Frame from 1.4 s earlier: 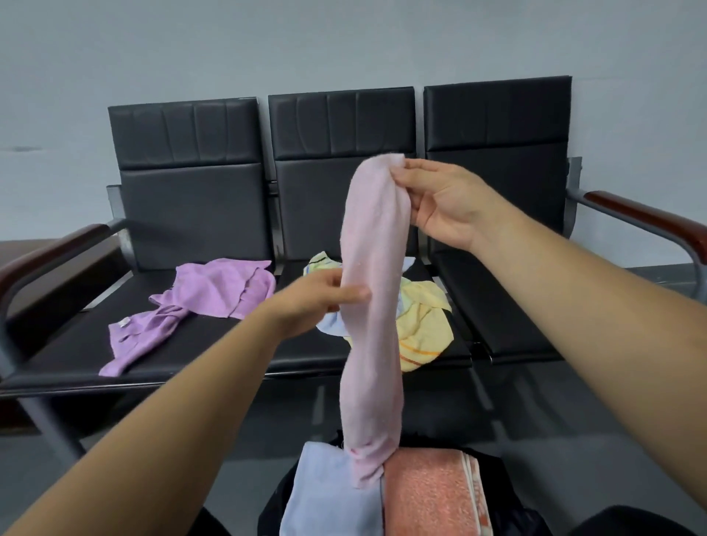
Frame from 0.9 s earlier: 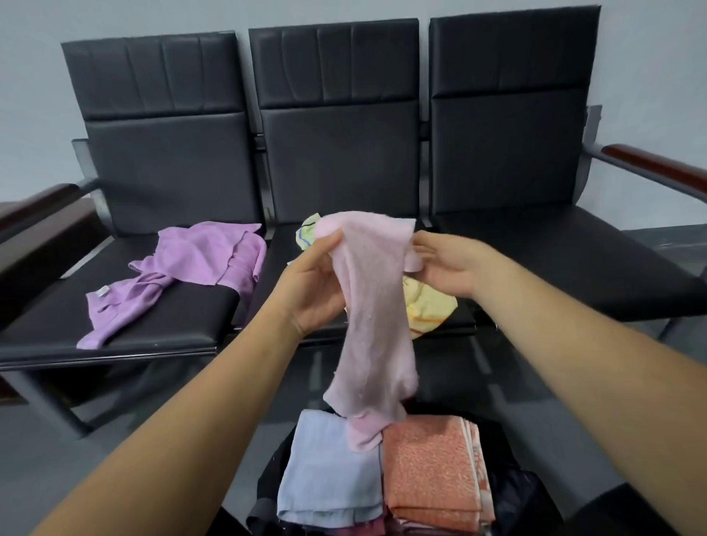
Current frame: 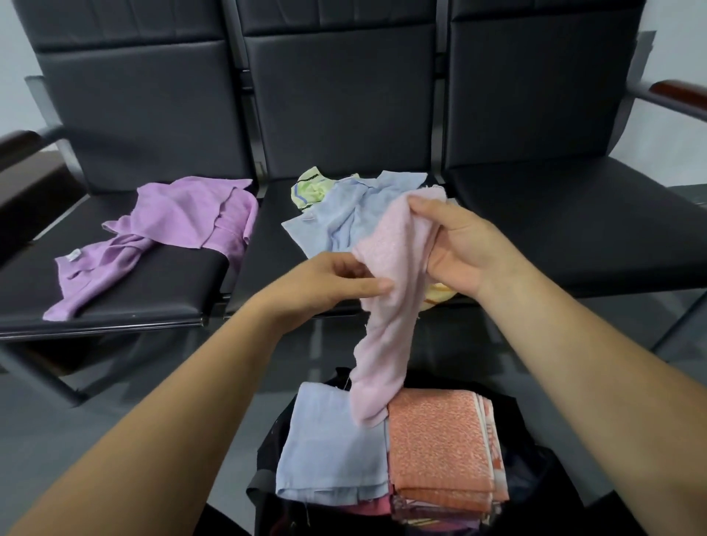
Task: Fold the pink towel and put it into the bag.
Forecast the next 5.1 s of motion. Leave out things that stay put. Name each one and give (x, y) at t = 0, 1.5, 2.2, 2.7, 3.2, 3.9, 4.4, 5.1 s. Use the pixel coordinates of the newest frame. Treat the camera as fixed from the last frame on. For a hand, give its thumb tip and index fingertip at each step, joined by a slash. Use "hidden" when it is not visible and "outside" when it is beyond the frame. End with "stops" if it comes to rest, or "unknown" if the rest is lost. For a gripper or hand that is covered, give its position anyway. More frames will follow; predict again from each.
pink towel: (392, 298) (385, 300) (366, 298) (391, 302) (382, 309) (394, 312) (395, 290) (381, 281)
left hand: (388, 284)/(381, 287) (339, 216)/(352, 223) (352, 245)/(352, 198) (360, 240)/(366, 252) (341, 232)/(342, 252) (353, 228)/(363, 239) (352, 227)/(358, 213) (324, 202)/(325, 195)
right hand: (404, 204)/(391, 201) (429, 221)/(425, 207) (433, 204)/(431, 202) (446, 222)/(437, 214) (416, 265)/(414, 252) (419, 265)/(417, 256) (436, 212)/(435, 199) (427, 206)/(426, 180)

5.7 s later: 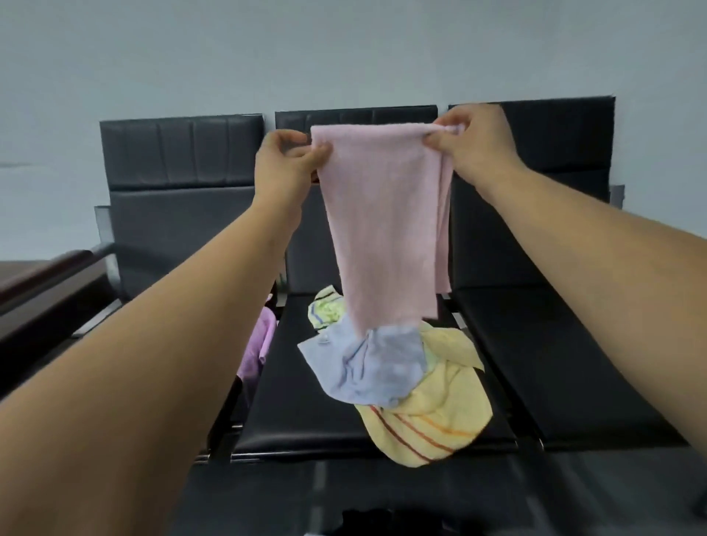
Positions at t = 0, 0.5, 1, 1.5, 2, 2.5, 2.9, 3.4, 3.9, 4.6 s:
pink towel: (387, 221) (381, 386) (376, 383) (374, 369) (376, 372) (374, 379) (385, 420) outside outside outside
left hand: (328, 150)/(313, 145) (341, 377)/(330, 376) (337, 349)/(331, 356) (336, 345)/(326, 351) (359, 359)/(340, 366) (349, 371)/(332, 374) (349, 380)/(350, 379) (342, 521)/(344, 491) outside (326, 462)/(331, 466)
right hand: (425, 130)/(428, 126) (426, 371)/(424, 370) (404, 346)/(412, 346) (405, 335)/(411, 329) (396, 352)/(413, 361) (403, 368)/(421, 361) (417, 396)/(419, 391) outside/(418, 497) outside (408, 458)/(402, 464)

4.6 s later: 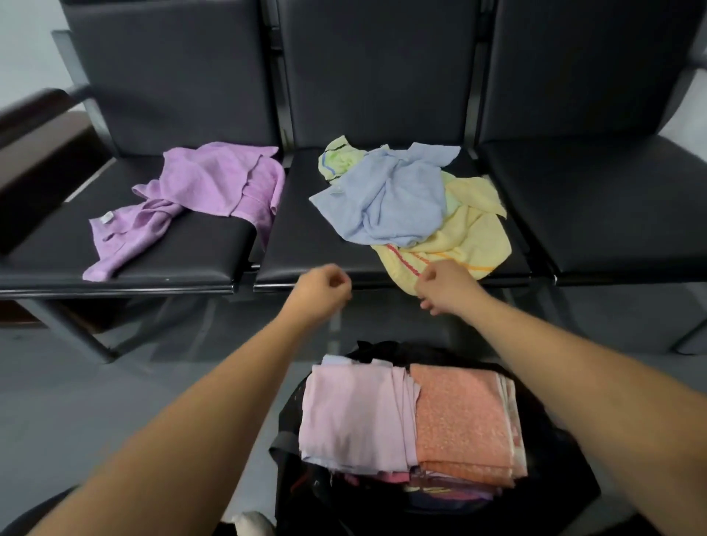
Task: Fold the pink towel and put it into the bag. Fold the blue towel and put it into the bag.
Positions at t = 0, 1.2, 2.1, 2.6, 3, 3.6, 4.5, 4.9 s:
light blue towel: (387, 197) (392, 185) (339, 227) (360, 253) (395, 216) (360, 255) (359, 263) (371, 271)
left hand: (345, 287)/(350, 290) (386, 138)/(383, 133) outside outside (326, 28)/(323, 79) outside (320, 153)/(304, 113) (283, 155)/(297, 152)
right hand: (424, 286)/(418, 290) (429, 40)/(416, 45) outside outside outside (418, 7)/(391, 9) (532, 36)/(537, 64) (550, 67)/(553, 74)

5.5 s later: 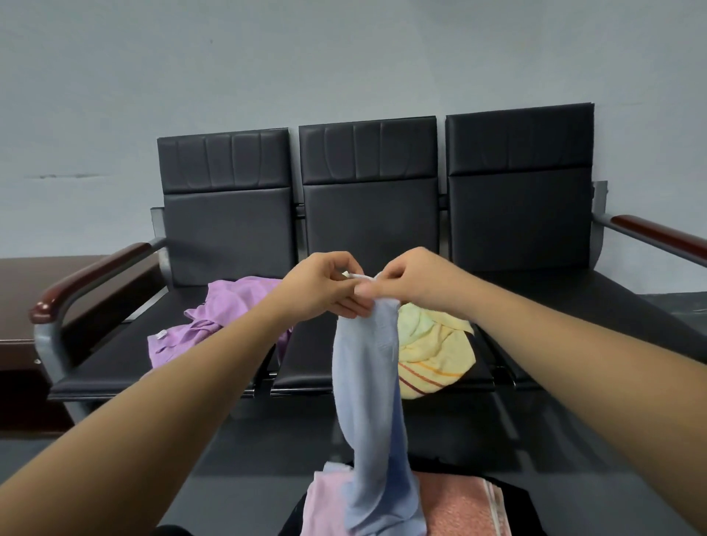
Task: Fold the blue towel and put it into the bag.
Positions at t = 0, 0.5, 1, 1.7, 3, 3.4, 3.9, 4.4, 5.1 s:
light blue towel: (370, 403) (378, 400) (386, 392) (388, 335) (390, 359) (390, 351) (396, 358) (402, 359) (396, 367)
left hand: (367, 282)/(360, 287) (360, 313)/(341, 312) (333, 304)/(323, 301) (335, 217)/(331, 218) (374, 286)/(380, 285) (373, 308)/(373, 295) (362, 303)/(371, 307) (359, 313)/(367, 315) (353, 308)/(358, 309)
right hand: (359, 291)/(393, 304) (388, 290)/(396, 293) (412, 277)/(425, 284) (423, 206)/(419, 206) (413, 285)/(407, 311) (413, 306)/(400, 304) (422, 293)/(413, 295) (429, 306)/(425, 306) (428, 303)/(418, 306)

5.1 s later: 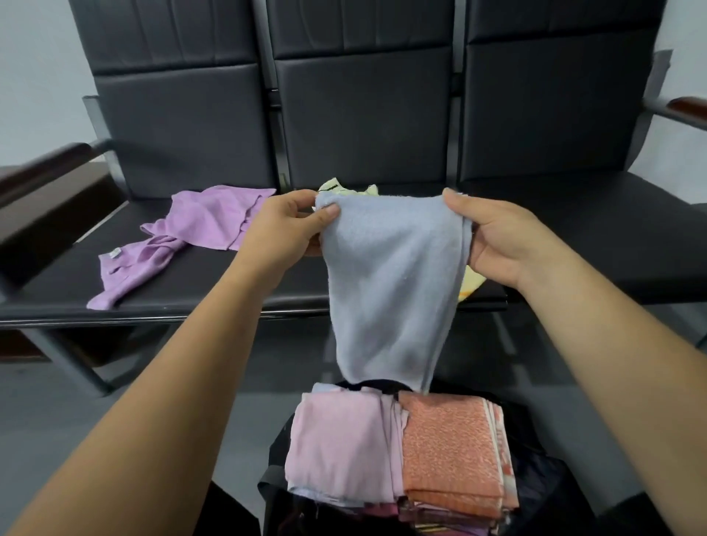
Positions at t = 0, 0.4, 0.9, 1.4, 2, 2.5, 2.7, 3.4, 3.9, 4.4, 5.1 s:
light blue towel: (393, 285) (400, 282) (391, 283) (389, 252) (384, 82) (384, 254) (380, 253) (379, 257) (382, 222) (447, 316) (446, 445)
left hand: (335, 207)/(343, 209) (335, 211)/(337, 203) (336, 218)/(336, 202) (336, 185)/(330, 186) (333, 15)/(333, 18) (350, 248)/(340, 251) (342, 230)/(333, 236) (356, 244)/(337, 250) (356, 201)/(346, 208) (403, 275)/(405, 276) (404, 402)/(392, 401)
right hand: (441, 197)/(426, 205) (451, 197)/(445, 195) (443, 212)/(436, 205) (440, 169)/(440, 179) (449, 15)/(442, 20) (424, 275)/(421, 269) (415, 234)/(419, 237) (399, 234)/(417, 240) (412, 207)/(414, 206) (476, 282)/(473, 275) (492, 424)/(497, 416)

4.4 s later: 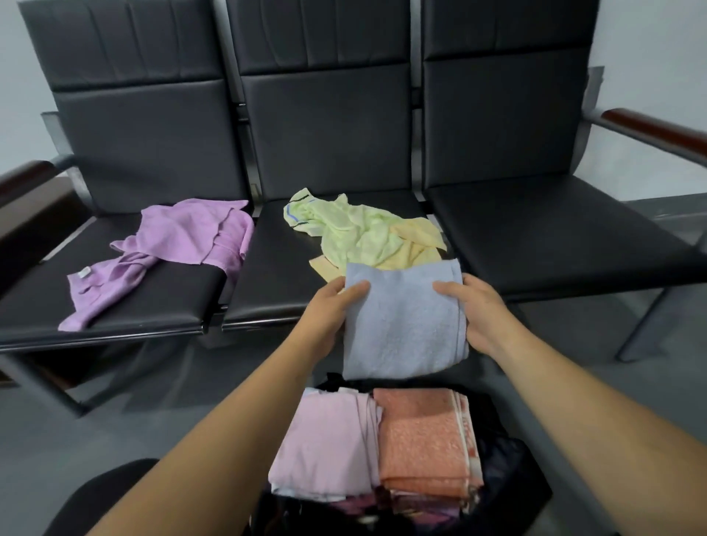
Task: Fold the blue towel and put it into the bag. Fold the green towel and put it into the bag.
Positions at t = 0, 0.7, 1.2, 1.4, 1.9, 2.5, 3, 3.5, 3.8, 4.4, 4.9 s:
light blue towel: (403, 320) (415, 435) (411, 416) stops
light green towel: (348, 230) (348, 230) (348, 230) (348, 230) (348, 230) (340, 219) (346, 204) (378, 226) (382, 244) (326, 258) (284, 294)
yellow striped towel: (411, 245) (411, 245) (411, 245) (379, 274) (365, 280) stops
left hand: (367, 284)/(371, 284) (378, 400)/(367, 400) (345, 275)/(340, 272) (340, 271)/(323, 276) (297, 276)/(298, 279) (338, 243)/(338, 244) (291, 153)/(289, 160) outside (326, 63)/(347, 44) (170, 90)/(178, 123) (277, 123)/(274, 158)
right hand: (433, 286)/(432, 280) (458, 414)/(462, 406) (420, 274)/(420, 270) (386, 285)/(387, 270) (375, 295)/(375, 294) (368, 225)/(370, 234) (384, 170)/(384, 174) outside/(344, 9) (329, 29)/(328, 61) (477, 224)/(482, 228) (287, 224)/(288, 177)

